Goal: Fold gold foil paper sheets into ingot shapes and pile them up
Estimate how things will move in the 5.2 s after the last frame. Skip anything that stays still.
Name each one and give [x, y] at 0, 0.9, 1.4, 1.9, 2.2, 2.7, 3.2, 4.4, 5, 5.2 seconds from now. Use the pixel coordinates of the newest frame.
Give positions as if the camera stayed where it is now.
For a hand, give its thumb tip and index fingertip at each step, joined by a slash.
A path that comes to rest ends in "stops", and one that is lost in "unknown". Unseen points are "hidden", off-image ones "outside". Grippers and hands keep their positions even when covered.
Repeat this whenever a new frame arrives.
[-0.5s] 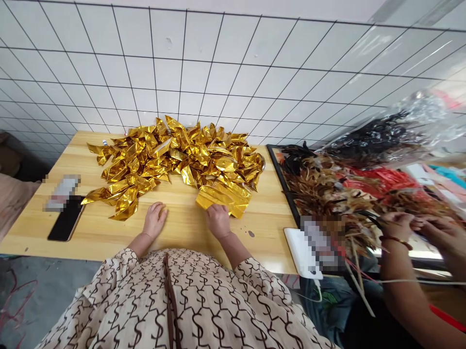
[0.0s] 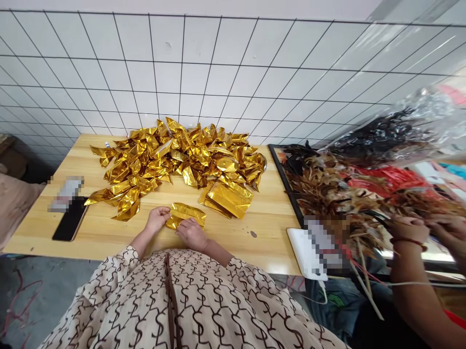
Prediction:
flat gold foil sheet: [186, 216] [179, 199] [175, 210] stops
left hand: [174, 214]/[170, 213] [161, 199]/[158, 199] [160, 210]/[156, 214] [178, 228]/[179, 213] [178, 230]/[179, 213] [177, 230]/[180, 212] [173, 226]/[171, 208] [164, 215]/[168, 202] [164, 216]/[170, 206] [163, 216]/[170, 211]
right hand: [173, 232]/[174, 234] [193, 194]/[196, 201] [187, 211]/[193, 217] [188, 212]/[188, 215] [183, 215]/[182, 203] [169, 225]/[171, 207] [175, 223]/[177, 207] [187, 215]/[187, 201] [187, 215]/[184, 206] [188, 215]/[184, 211]

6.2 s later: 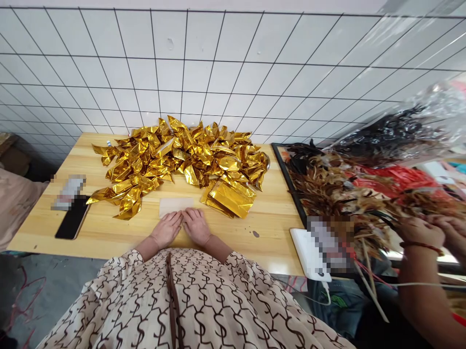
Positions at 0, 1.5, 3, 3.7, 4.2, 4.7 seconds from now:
left hand: [179, 226]/[184, 217] [166, 218]/[168, 214] [162, 211]/[170, 202] [165, 213]/[176, 203] [171, 219]/[177, 211] [180, 229]/[182, 213]
right hand: [183, 221]/[178, 212] [188, 219]/[184, 211] [190, 212]/[185, 194] [191, 212]/[185, 202] [190, 217]/[184, 209] [180, 221]/[176, 209]

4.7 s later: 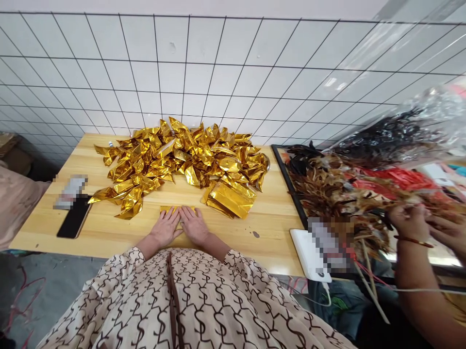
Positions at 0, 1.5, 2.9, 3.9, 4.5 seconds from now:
flat gold foil sheet: [179, 213] [175, 203] [179, 206] stops
left hand: [180, 229]/[183, 214] [176, 208]/[186, 200] [183, 223]/[184, 208] [174, 222]/[170, 206] [173, 220]/[172, 204]
right hand: [181, 222]/[176, 210] [172, 234]/[170, 228] [184, 217]/[185, 208] [181, 221]/[182, 206] [174, 220]/[175, 207]

